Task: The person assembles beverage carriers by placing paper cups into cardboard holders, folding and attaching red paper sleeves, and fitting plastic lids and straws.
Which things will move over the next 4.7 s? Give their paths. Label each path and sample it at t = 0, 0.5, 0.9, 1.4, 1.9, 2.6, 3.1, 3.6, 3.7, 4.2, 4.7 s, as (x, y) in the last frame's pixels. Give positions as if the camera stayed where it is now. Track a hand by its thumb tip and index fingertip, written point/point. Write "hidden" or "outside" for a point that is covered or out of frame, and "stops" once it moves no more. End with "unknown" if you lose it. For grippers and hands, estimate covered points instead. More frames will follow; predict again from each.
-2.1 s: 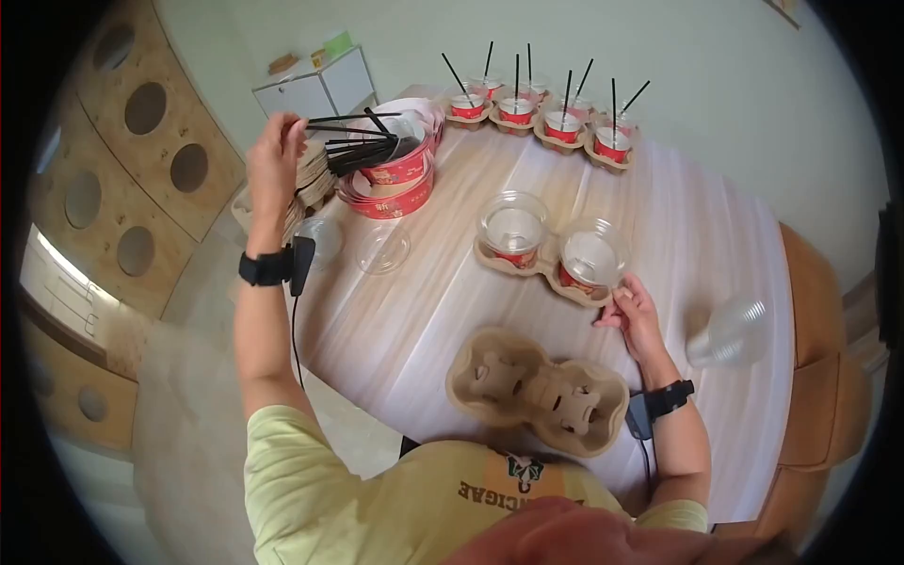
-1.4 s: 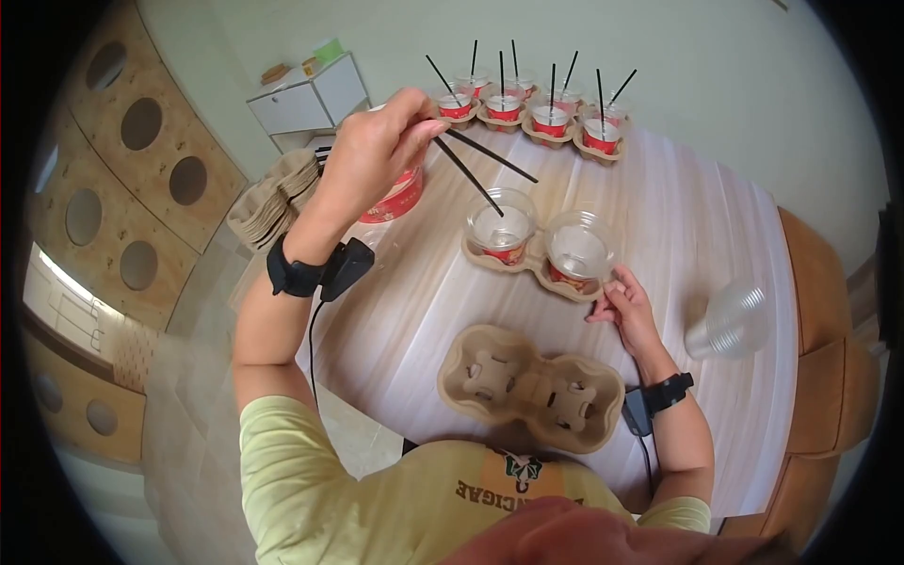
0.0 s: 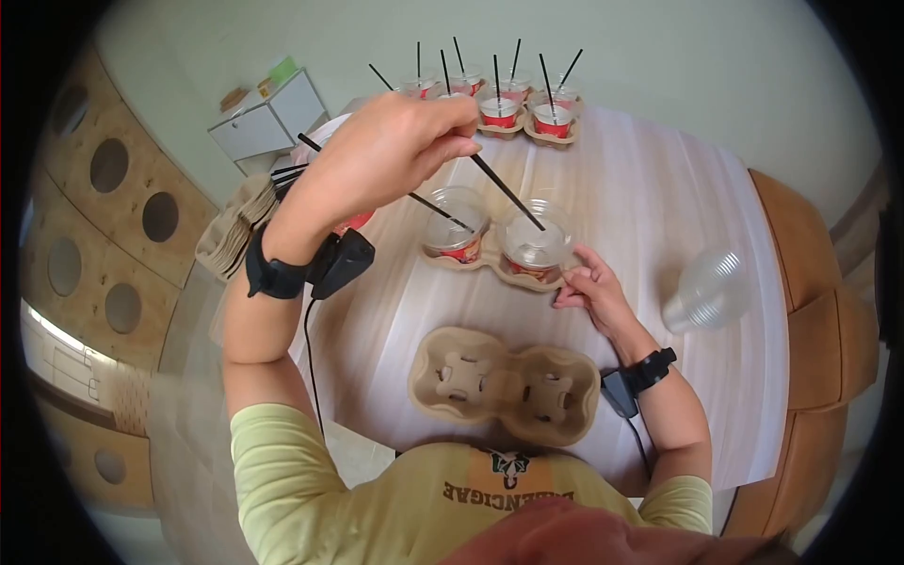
black straw: (506, 191) (534, 219) (607, 103) stops
cardboard carrier with two lidded cups: (492, 256) (492, 256) (511, 265) (596, 213) (619, 150) (601, 125) (602, 125) stops
left hand: (474, 141)/(455, 133) (533, 182)/(525, 169) (439, 192)/(440, 163) (338, 268)/(346, 266) (350, 285)/(356, 284) (351, 286)/(358, 284) (350, 289)/(357, 285) (359, 298)/(365, 291) (358, 293)/(364, 285) (366, 292)/(371, 291) (442, 345)/(429, 331)
right hand: (568, 274)/(571, 247) (568, 267)/(563, 248) (589, 276)/(584, 263) (625, 264)/(619, 258) (619, 175)/(616, 173) (599, 145)/(595, 145) (605, 146)/(597, 145) (580, 217)/(574, 197) (617, 247)/(608, 231) (613, 391)/(610, 373) (589, 366)/(602, 356)

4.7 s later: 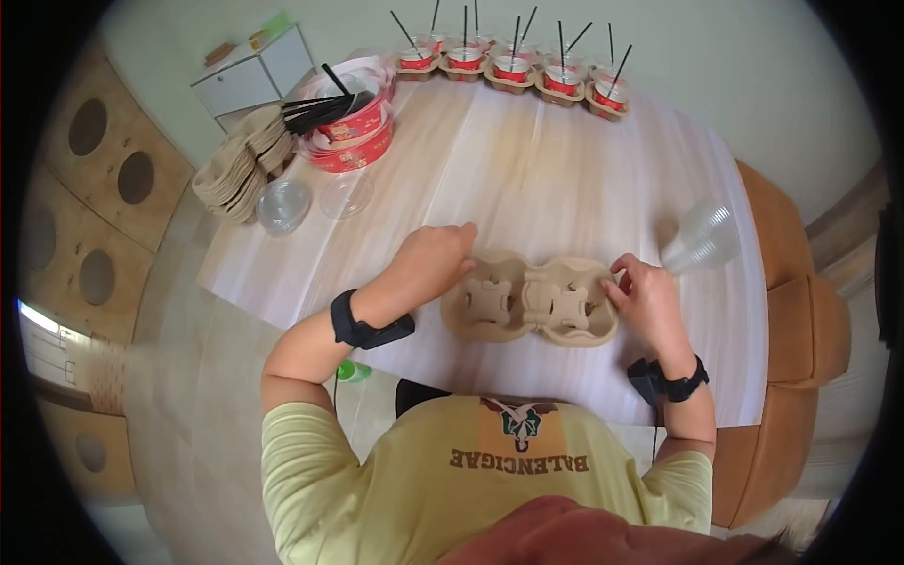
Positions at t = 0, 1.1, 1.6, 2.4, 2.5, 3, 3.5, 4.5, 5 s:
brown cardboard cup carrier: (530, 295) (512, 211) (513, 203) stops
left hand: (473, 263)/(462, 247) (459, 175)/(461, 176) (458, 175)/(457, 164) (357, 190)/(352, 184) (360, 198)/(354, 188) (351, 224)/(353, 216) (342, 154)/(337, 148) (318, 174)/(315, 156) (301, 175)/(303, 157)
right hand: (609, 284)/(619, 275) (650, 236)/(652, 207) (699, 241)/(704, 240) (718, 230)/(721, 230) (714, 235)/(718, 235) (711, 249)/(710, 245) (638, 248)/(630, 228) (583, 204)/(570, 196) (582, 214)/(571, 205)

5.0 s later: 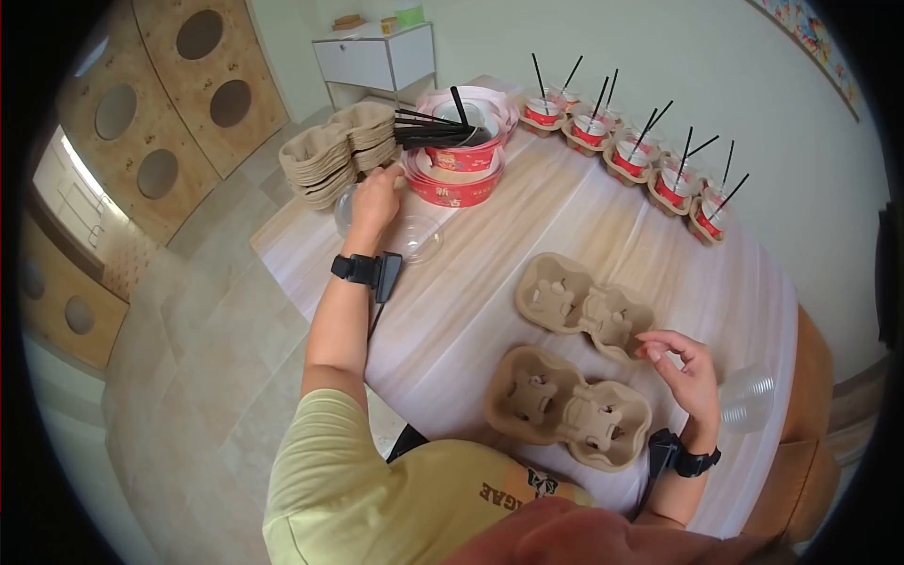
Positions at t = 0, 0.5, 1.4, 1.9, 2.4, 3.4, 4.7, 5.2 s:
red paper cup sleeve: hidden (452, 200) (693, 325) (673, 346) (663, 331) (639, 362) (604, 365) (604, 361)
left hand: (393, 190)/(401, 173) (409, 195)/(413, 190) (585, 282)/(608, 233) (578, 297)/(603, 205) (588, 299)/(615, 237) (591, 346)/(642, 274) (589, 351)/(594, 343) (591, 363)/(586, 347)
right hand: (651, 353)/(644, 339) (652, 352)/(646, 338) (759, 325)/(745, 311) (740, 358)/(719, 331) (724, 357)/(696, 346) (677, 362)/(673, 369) (626, 374)/(625, 366) (628, 363)/(630, 356)

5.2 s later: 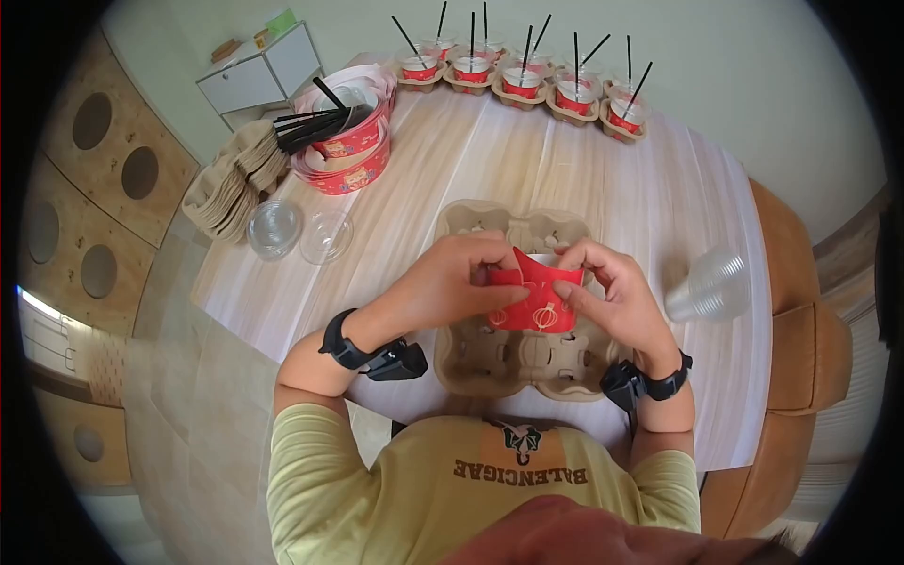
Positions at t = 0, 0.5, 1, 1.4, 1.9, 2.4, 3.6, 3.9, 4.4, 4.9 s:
red paper cup sleeve: (533, 295) (531, 300) (534, 303) (564, 268) (529, 234) (497, 235) (499, 243) (486, 237) (480, 210) (480, 210)
left hand: (519, 301)/(509, 286) (518, 306)/(512, 294) (524, 312)/(526, 280) (530, 298)/(536, 212) (478, 195)/(496, 180) (466, 206)/(467, 199) (489, 281)/(516, 222) (482, 274)/(507, 216) (304, 191)/(300, 179) (312, 182)/(315, 172)
right hand: (560, 289)/(561, 281) (556, 294)/(557, 285) (551, 298)/(552, 289) (593, 237)/(583, 238) (596, 223)/(581, 199) (586, 238)/(585, 209) (581, 232)/(577, 226) (579, 229)/(575, 223) (587, 227)/(589, 211) (616, 214)/(603, 199)

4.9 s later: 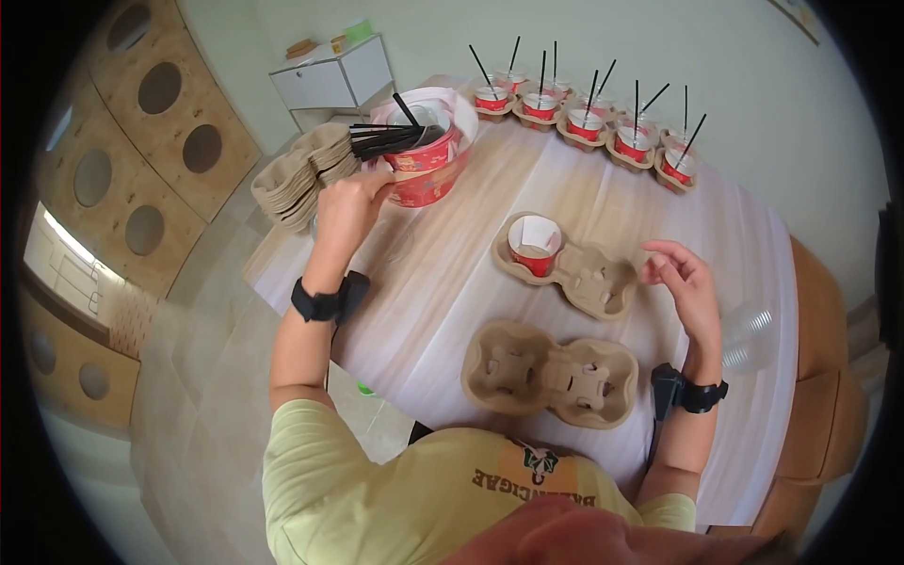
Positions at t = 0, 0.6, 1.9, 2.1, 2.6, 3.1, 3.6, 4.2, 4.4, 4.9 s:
red paper cup sleeve: (427, 184) (648, 291) (577, 322) (573, 325) (595, 308) (575, 315) (583, 308) (579, 318) (576, 325) (576, 327)
left hand: (386, 189)/(389, 181) (547, 275)/(565, 258) (545, 270)/(541, 272) (554, 304)/(550, 298) (578, 271)/(570, 272) (560, 295)/(547, 292) (566, 302)/(557, 293) (558, 332)/(552, 309) (563, 338)/(556, 307) (560, 337)/(552, 316)
right hand: (657, 258)/(647, 243) (715, 280)/(680, 264) (617, 324)/(617, 323) (604, 325)/(604, 322) (623, 302)/(632, 306) (597, 314)/(604, 311) (601, 309)/(605, 308) (593, 323)/(595, 317) (588, 325)/(590, 318) (588, 333)/(589, 326)

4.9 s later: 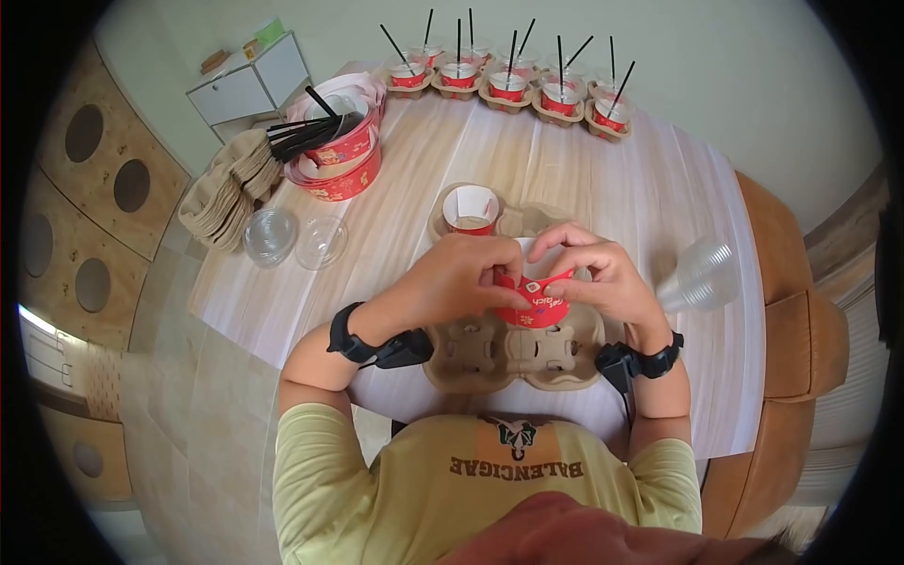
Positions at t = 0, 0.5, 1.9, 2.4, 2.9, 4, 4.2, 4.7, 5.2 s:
brown cardboard cup carrier: (507, 219) (507, 219) (507, 219) (507, 219) (507, 219) (507, 219) (507, 219) (522, 201) (514, 175)
red paper cup sleeve: (534, 291) (540, 286) (558, 233) (559, 227) (548, 234) (564, 231) (563, 230) (566, 213) (561, 174)
left hand: (520, 305)/(507, 285) (503, 294)/(511, 274) (522, 276)/(547, 212) (553, 191)/(551, 187) (540, 207)/(536, 202) (562, 276)/(593, 219) (554, 281)/(587, 220) (553, 259)/(586, 200) (489, 227)/(500, 178)
right hand: (548, 296)/(548, 287) (561, 282)/(563, 278) (601, 213)/(582, 212) (605, 212)/(601, 183) (584, 224)/(584, 205) (579, 221)/(575, 215) (577, 220)/(574, 213) (578, 205)/(574, 196) (608, 205)/(609, 177)

